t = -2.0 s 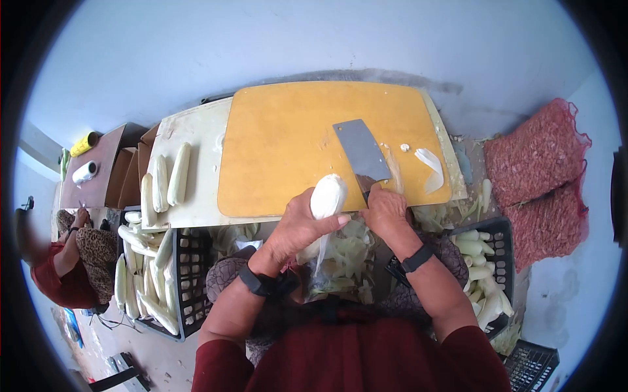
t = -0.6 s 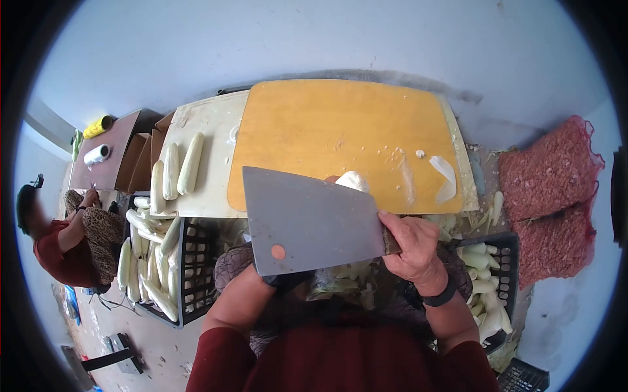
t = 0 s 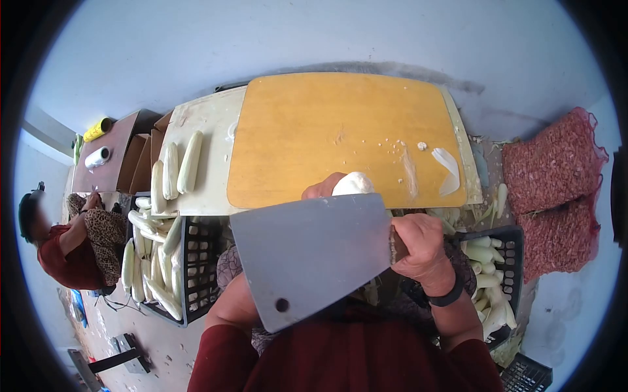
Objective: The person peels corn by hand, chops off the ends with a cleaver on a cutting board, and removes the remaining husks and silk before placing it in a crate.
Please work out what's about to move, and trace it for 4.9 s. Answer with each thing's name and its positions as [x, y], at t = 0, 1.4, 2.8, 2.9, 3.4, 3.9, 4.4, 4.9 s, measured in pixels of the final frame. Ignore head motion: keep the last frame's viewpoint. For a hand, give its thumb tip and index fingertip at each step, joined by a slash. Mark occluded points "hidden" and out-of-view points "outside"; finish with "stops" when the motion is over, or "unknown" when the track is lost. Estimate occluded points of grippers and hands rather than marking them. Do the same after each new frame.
pale ear of corn: [353, 186] [357, 188] [356, 174] [356, 173] [357, 182] [355, 195] [353, 200] [350, 195]
steel cleaver with dark handle: [316, 255] [322, 267] [345, 208] [330, 221] [314, 249] [317, 272] [323, 273] [445, 114]
left hand: [323, 211]/[322, 206] [369, 199]/[353, 187] [367, 221]/[361, 182] [367, 218]/[362, 182] [375, 199]/[360, 175] [372, 222]/[361, 194] [373, 228]/[364, 204] [360, 218]/[359, 184]
right hand: [391, 241]/[391, 222] [393, 239]/[403, 226] [398, 227]/[403, 219] [400, 233]/[402, 222] [395, 253]/[401, 229] [393, 247]/[406, 235] [391, 241]/[404, 232] [432, 175]/[432, 187]

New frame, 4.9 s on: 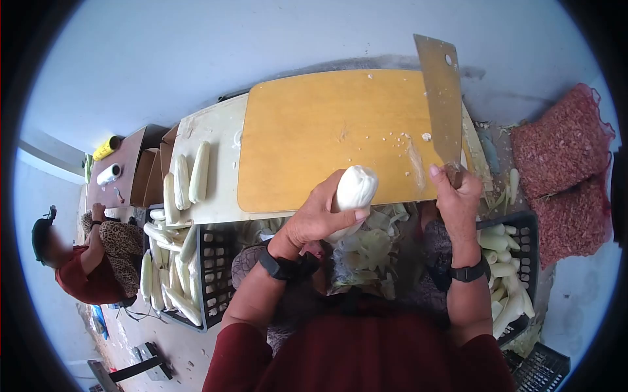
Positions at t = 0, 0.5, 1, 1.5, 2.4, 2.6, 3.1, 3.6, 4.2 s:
pale ear of corn: [354, 193] [363, 164] [354, 180] [359, 185] [373, 228] [345, 186] [354, 170] [356, 176] [354, 178]
steel cleaver with dark handle: [443, 103] [338, 204] [318, 250] [317, 258] [382, 134] [449, 105] [326, 227] [321, 237] [325, 243]
left hand: [365, 215]/[363, 181] [369, 210]/[363, 179] [369, 187]/[353, 174] [376, 198]/[360, 171] [375, 229]/[376, 207] [364, 206]/[350, 172] [363, 202]/[356, 164] [366, 190]/[354, 168] [366, 194]/[352, 173]
right hand: [435, 166]/[437, 178] [404, 221]/[411, 211] [403, 238]/[406, 224] [401, 243]/[404, 227] [428, 182]/[437, 183] [443, 168]/[449, 176] [404, 227]/[408, 217] [399, 235]/[408, 224] [395, 225]/[404, 219]

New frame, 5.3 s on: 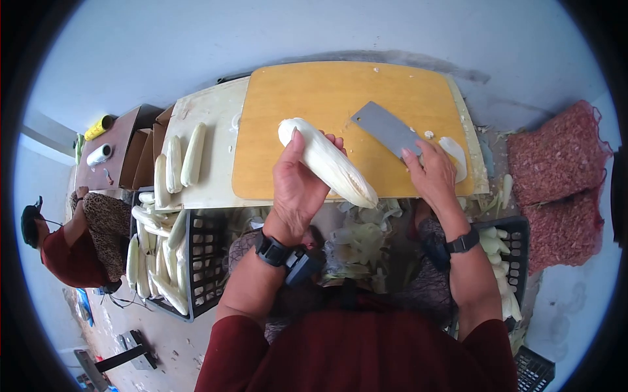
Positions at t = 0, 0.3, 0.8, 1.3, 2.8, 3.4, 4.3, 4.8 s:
pale ear of corn: [328, 163] [346, 164] [399, 180] [370, 157] [390, 188] [387, 198] [383, 201] [382, 200]
left hand: [290, 130]/[321, 132] [320, 137]/[343, 136] [337, 153]/[362, 149] [384, 185]/[386, 170] [334, 131]/[371, 131] [356, 137]/[371, 132] [353, 141]/[360, 144] [354, 147]/[365, 142]
right hand: [406, 153]/[422, 141] [379, 197]/[370, 179] [438, 178]/[425, 172] [403, 189]/[411, 161] [393, 213]/[379, 205] [408, 217]/[378, 221] [395, 221]/[375, 221] [397, 221]/[377, 223]

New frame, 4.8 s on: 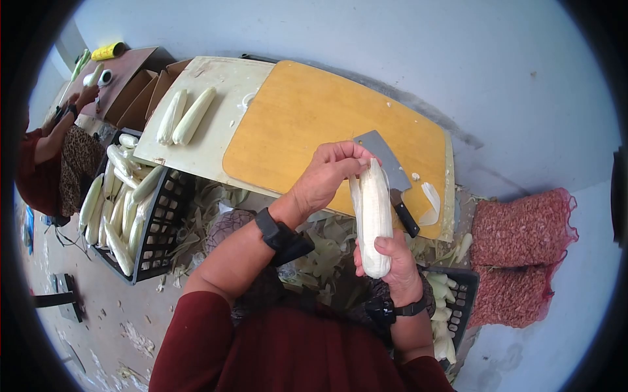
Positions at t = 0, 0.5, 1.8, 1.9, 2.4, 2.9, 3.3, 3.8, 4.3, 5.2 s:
pale ear of corn: [373, 218] [373, 218] [374, 220] [378, 220] [386, 218] [381, 218] [376, 220] [380, 218] [396, 205] [367, 205]
left hand: [364, 164]/[375, 164] [368, 168]/[372, 167] [339, 122]/[344, 138] [323, 111]/[331, 127] [348, 137]/[355, 138] [370, 164]/[378, 160] [361, 152]/[365, 162] [328, 120]/[330, 132] [351, 150]/[340, 179] [384, 189]/[385, 179]
right hand: [381, 239]/[358, 238] [378, 239]/[358, 237] [377, 243]/[360, 235] [381, 244]/[362, 235] [391, 241]/[369, 233] [389, 243]/[365, 234] [382, 244]/[361, 237] [380, 243]/[363, 232] [379, 227]/[379, 222] [348, 236]/[377, 229]

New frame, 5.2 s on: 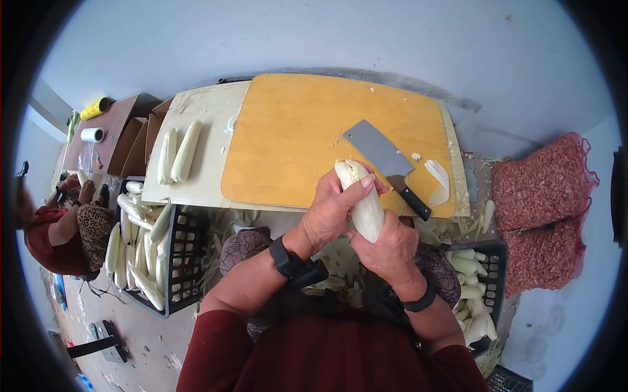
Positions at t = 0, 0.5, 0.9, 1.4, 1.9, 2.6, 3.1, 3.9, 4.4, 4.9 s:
pale ear of corn: [361, 201] [357, 200] [369, 207] [371, 209] [367, 210] [367, 198] [355, 207] [366, 198] [377, 215] [385, 237]
left hand: [370, 182]/[373, 171] [368, 177]/[360, 166] [374, 178]/[361, 150] [364, 181]/[360, 159] [351, 161]/[351, 161] [380, 185]/[382, 190] [348, 153]/[352, 166] [374, 190]/[379, 190] [369, 196]/[396, 215] [383, 213]/[404, 237]
right hand: [351, 235]/[379, 222] [350, 239]/[377, 219] [357, 229]/[364, 216] [358, 228]/[366, 216] [355, 233]/[364, 221] [355, 229]/[376, 211] [346, 238]/[369, 218] [397, 199]/[395, 198] [417, 196]/[381, 184] [425, 178]/[402, 189]

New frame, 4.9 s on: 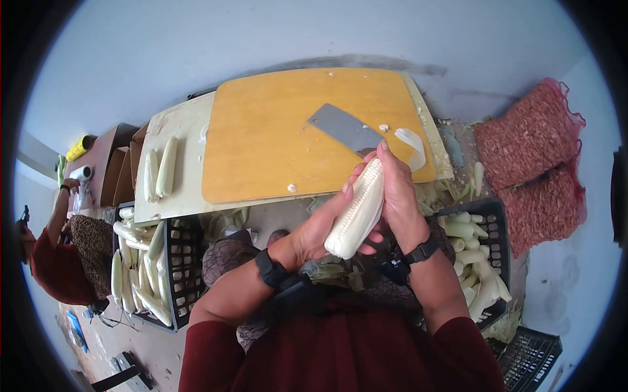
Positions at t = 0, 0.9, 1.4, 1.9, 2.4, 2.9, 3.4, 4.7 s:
pale ear of corn: [357, 208] [352, 178] [372, 192] [378, 193] [374, 181] [362, 168] [335, 140] [316, 139]
left hand: [348, 182]/[379, 205] [328, 168]/[370, 192] [354, 174]/[381, 203] [377, 198]/[384, 198] [360, 171]/[381, 197] [340, 157]/[374, 185] [333, 159]/[341, 151] [319, 155]/[324, 135]
right hand: [386, 141]/[367, 157] [402, 146]/[353, 154] [404, 141]/[387, 153] [418, 139]/[393, 148] [447, 132]/[377, 125] [421, 103]/[349, 106] [372, 79]/[329, 94] [321, 123]/[315, 123]

